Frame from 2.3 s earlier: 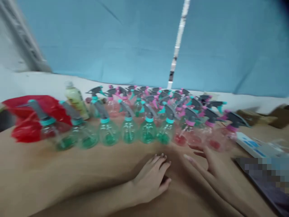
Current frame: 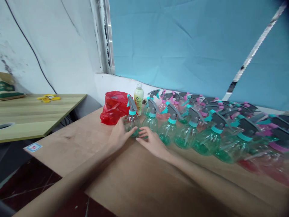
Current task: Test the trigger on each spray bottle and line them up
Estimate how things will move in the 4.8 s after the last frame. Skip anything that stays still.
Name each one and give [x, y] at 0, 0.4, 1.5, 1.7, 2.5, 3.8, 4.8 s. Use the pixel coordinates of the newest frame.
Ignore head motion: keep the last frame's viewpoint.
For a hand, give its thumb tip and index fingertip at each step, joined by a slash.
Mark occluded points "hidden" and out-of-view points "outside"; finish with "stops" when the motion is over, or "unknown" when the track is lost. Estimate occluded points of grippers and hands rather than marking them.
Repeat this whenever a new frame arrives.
green spray bottle with grey and teal trigger: [132, 119] [132, 118] [215, 164] [253, 175] [257, 162] stops
left hand: [136, 127]/[128, 116] [136, 126]/[128, 116] [216, 180]/[199, 152] [251, 199]/[226, 159] [214, 188]/[210, 160] [216, 186]/[212, 162] [216, 185]/[211, 163]
right hand: [138, 139]/[138, 130] [145, 144]/[143, 136] [220, 166]/[214, 133] [249, 153]/[238, 140] [240, 143]/[234, 140] [240, 148]/[230, 137] [243, 154]/[234, 135]

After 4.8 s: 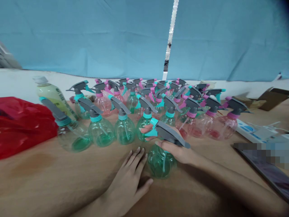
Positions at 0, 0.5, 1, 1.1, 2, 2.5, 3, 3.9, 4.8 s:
right hand: [158, 146]/[144, 131] [157, 145]/[145, 132] [152, 141]/[147, 136] [152, 140]/[148, 138] [153, 138]/[149, 137] [152, 140]/[148, 136] [152, 140]/[149, 136] [153, 140]/[149, 137] [153, 139]/[157, 142]

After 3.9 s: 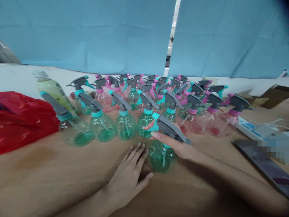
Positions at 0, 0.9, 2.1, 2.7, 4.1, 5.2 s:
right hand: [153, 135]/[150, 132] [154, 134]/[158, 137] [153, 136]/[150, 131] stops

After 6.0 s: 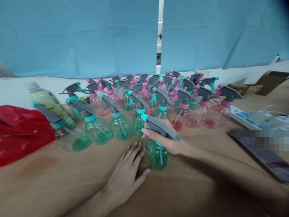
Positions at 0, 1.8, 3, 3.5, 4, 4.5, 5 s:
green spray bottle with grey and teal trigger: [158, 146] [76, 200] [28, 153] [37, 145] [34, 142] stops
green spray bottle with grey and teal trigger: [68, 131] [68, 131] [67, 137] [70, 138] [65, 162] [114, 163] [141, 153]
left hand: [148, 169]/[146, 150] [95, 205]/[65, 175] [31, 159]/[23, 148] [39, 150]/[26, 140] unknown
right hand: [144, 135]/[154, 137] outside/[30, 190] [29, 127]/[47, 111] [34, 128]/[44, 117] [16, 155]/[32, 140] [73, 174]/[87, 153] [127, 175]/[127, 146]

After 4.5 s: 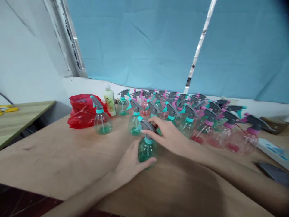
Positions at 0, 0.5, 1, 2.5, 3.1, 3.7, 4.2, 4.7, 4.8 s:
green spray bottle with grey and teal trigger: [147, 146] [170, 145] [179, 146] [184, 137] stops
left hand: [154, 157]/[145, 136] [175, 161]/[166, 139] [187, 167]/[176, 138] [170, 159]/[169, 144] [170, 157]/[169, 145] stops
right hand: [144, 132]/[146, 126] [168, 146]/[166, 131] [172, 137]/[168, 128] [178, 126]/[175, 126] [180, 126]/[178, 128] [179, 127]/[176, 124] [179, 128]/[175, 118] [179, 128]/[175, 121] [179, 129]/[175, 121]

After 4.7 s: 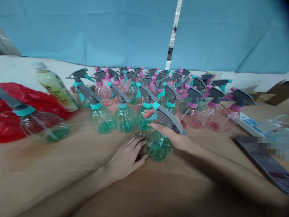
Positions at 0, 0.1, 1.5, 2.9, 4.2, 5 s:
right hand: [153, 126]/[147, 115] [153, 126]/[147, 116] [152, 121]/[154, 128] [151, 125]/[148, 120] [151, 123]/[150, 123] [152, 123]/[148, 119]

